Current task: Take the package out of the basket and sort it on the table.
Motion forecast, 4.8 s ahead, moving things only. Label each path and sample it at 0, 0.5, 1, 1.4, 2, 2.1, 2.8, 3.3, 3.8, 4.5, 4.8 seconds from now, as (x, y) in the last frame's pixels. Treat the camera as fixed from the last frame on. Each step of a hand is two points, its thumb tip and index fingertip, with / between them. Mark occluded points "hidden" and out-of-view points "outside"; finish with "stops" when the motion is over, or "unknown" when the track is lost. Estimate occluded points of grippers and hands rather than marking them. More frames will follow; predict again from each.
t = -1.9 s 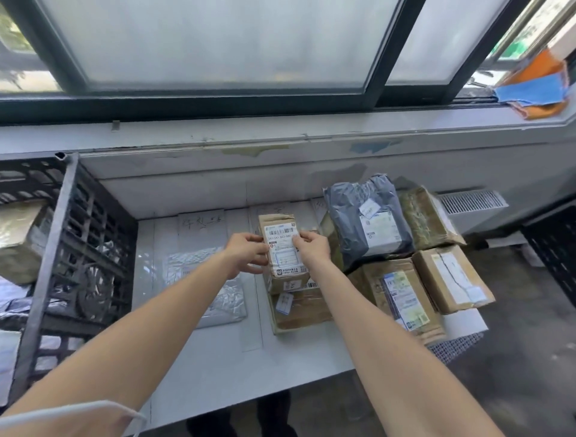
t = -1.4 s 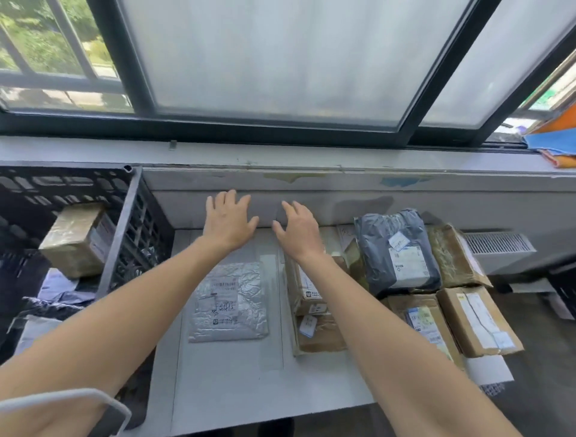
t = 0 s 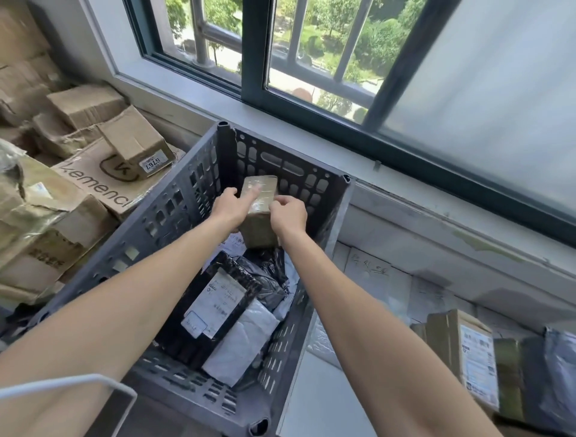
taped cardboard box with white and blue label: (259, 211) (244, 219) (278, 192) (385, 206) (530, 323) (526, 337) (513, 350) (509, 345) stops
black bubble mailer: (207, 308) (207, 308) (207, 308) (207, 308) (207, 308) (207, 308) (207, 308) (207, 308) (207, 308) (198, 317) (217, 263)
left hand: (259, 184)/(234, 187) (240, 212)/(209, 206) (236, 182)/(246, 191) (342, 205)/(352, 206) (519, 303)/(496, 302) (521, 322)/(494, 314) (503, 332)/(480, 325) (475, 280)/(451, 253) (320, 209)/(303, 179) (207, 293)/(201, 282) (217, 264)/(204, 260)
right hand: (274, 203)/(273, 198) (246, 221)/(249, 207) (305, 188)/(304, 186) (412, 202)/(406, 201) (559, 309)/(543, 312) (550, 324)/(533, 326) (528, 337)/(525, 342) (527, 291)/(541, 273) (350, 216)/(359, 189) (232, 271)/(234, 265) (247, 217)/(246, 208)

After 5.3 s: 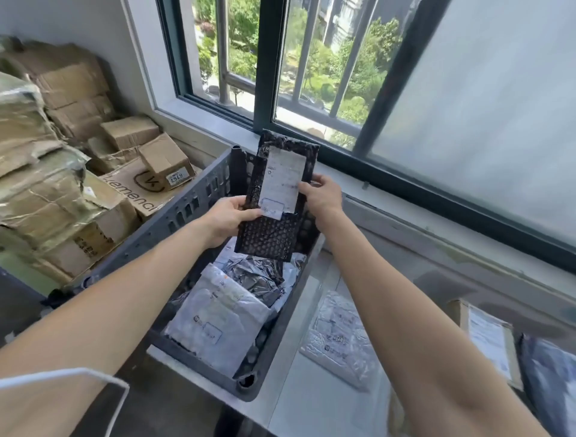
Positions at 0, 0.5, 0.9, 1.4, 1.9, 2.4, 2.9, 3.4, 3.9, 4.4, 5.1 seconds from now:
black bubble mailer: (277, 196) (361, 213) (379, 278) (346, 331) (318, 366) stops
white flat mailer: (217, 320) (217, 320) (217, 320) (217, 320) (217, 320) (217, 320) (212, 305) (262, 194) (365, 211) (407, 257) (370, 334)
left hand: (262, 213)/(266, 208) (336, 202)/(332, 197) (364, 264)/(358, 255) (342, 314)/(343, 318) (376, 209)/(374, 205) (210, 258)/(214, 248) (206, 280)/(204, 267) (234, 207)/(235, 202) (321, 209)/(315, 198) (360, 238)/(360, 230) (351, 297)/(344, 284)
right hand: (297, 184)/(303, 182) (379, 205)/(385, 202) (406, 284)/(406, 272) (376, 343)/(378, 330) (377, 241)/(379, 233) (244, 252)/(246, 248) (235, 284)/(243, 281) (294, 179)/(312, 171) (395, 212)/(396, 207) (441, 260)/(442, 260) (390, 322)/(403, 319)

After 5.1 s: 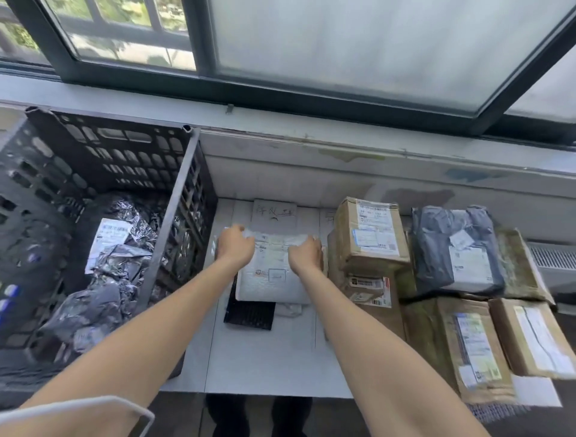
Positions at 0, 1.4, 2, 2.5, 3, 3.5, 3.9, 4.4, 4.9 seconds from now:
white flat mailer: (272, 268) (259, 267) (259, 267) (259, 267) (259, 267) (259, 267) hidden hidden hidden
crumpled gray plastic parcel: (99, 302) (106, 312) (73, 176) (145, 131) (239, 151) (269, 244) (271, 271) (270, 287) (270, 287)
left hand: (247, 238)/(241, 227) (90, 304)/(83, 288) (49, 186)/(37, 168) (111, 138)/(116, 139) (203, 149)/(195, 144) (244, 231)/(238, 222) (247, 261)/(242, 250) (188, 134)/(191, 123) (61, 233)/(59, 227)
right hand: (296, 247)/(312, 237) (112, 271)/(125, 259) (81, 163)/(129, 137) (165, 106)/(182, 98) (265, 132)/(278, 128) (289, 237)/(302, 231) (296, 269)/(305, 255) (222, 163)/(226, 143) (101, 207)/(110, 193)

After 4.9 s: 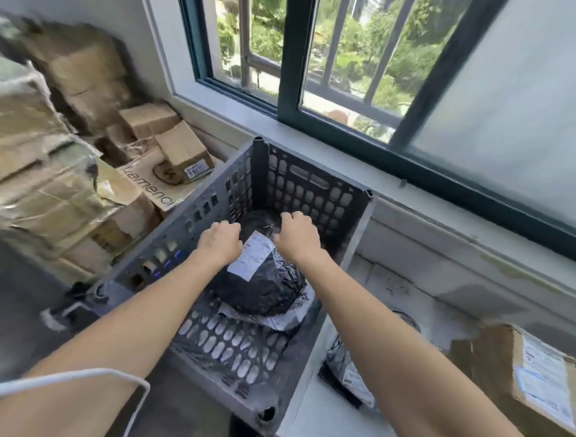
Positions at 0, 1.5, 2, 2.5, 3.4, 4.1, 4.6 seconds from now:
round black plastic parcel: (256, 266) (270, 208) (377, 203) outside outside outside outside
left hand: (238, 238)/(235, 231) (257, 200)/(261, 203) (348, 194)/(350, 189) (565, 288)/(543, 279) outside outside outside
right hand: (279, 233)/(286, 222) (288, 203)/(315, 188) (405, 213)/(421, 197) outside outside outside outside

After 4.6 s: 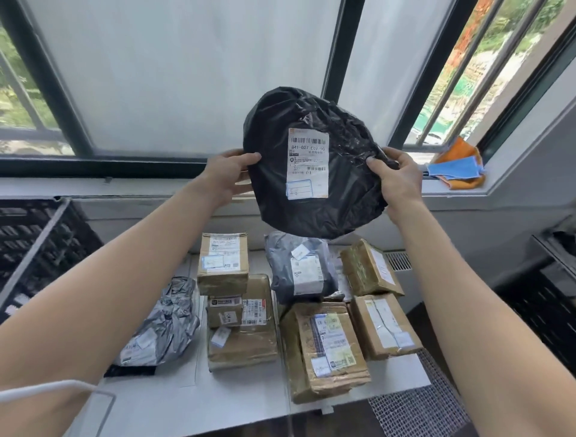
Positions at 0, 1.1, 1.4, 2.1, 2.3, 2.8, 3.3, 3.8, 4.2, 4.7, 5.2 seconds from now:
round black plastic parcel: (314, 164) (371, 182) (292, 179) (219, 228) (230, 251) (230, 255) (230, 254) (231, 248) stops
left hand: (262, 157)/(259, 155) (321, 179)/(318, 172) (235, 176)/(233, 170) (154, 221)/(154, 215) (174, 239)/(171, 238) (181, 249)/(177, 248) (183, 237)/(182, 246) (110, 197)/(97, 203) outside outside outside
right hand: (368, 155)/(379, 148) (415, 171)/(420, 167) (338, 167)/(343, 162) (259, 214)/(265, 209) (265, 239)/(273, 233) (263, 245)/(271, 239) (263, 234)/(272, 233) (201, 191)/(215, 179) (13, 222)/(29, 195) outside/(4, 286) (11, 303)/(48, 296)

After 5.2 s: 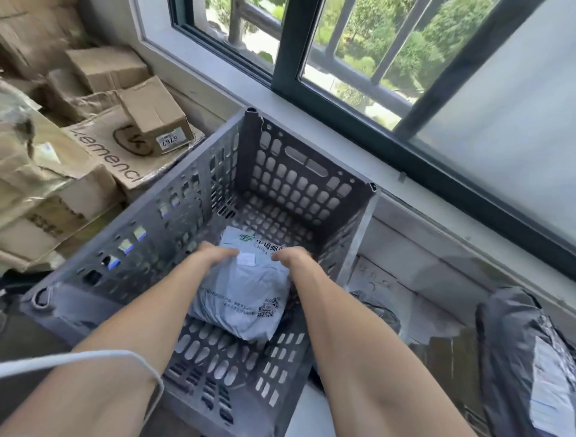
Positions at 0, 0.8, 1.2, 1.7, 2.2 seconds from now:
light gray China Post bag: (241, 284) (469, 223) outside outside outside
left hand: (241, 251)/(212, 248) (389, 121)/(364, 116) outside outside outside/(523, 313)
right hand: (273, 258)/(289, 259) (452, 200)/(444, 190) outside outside outside

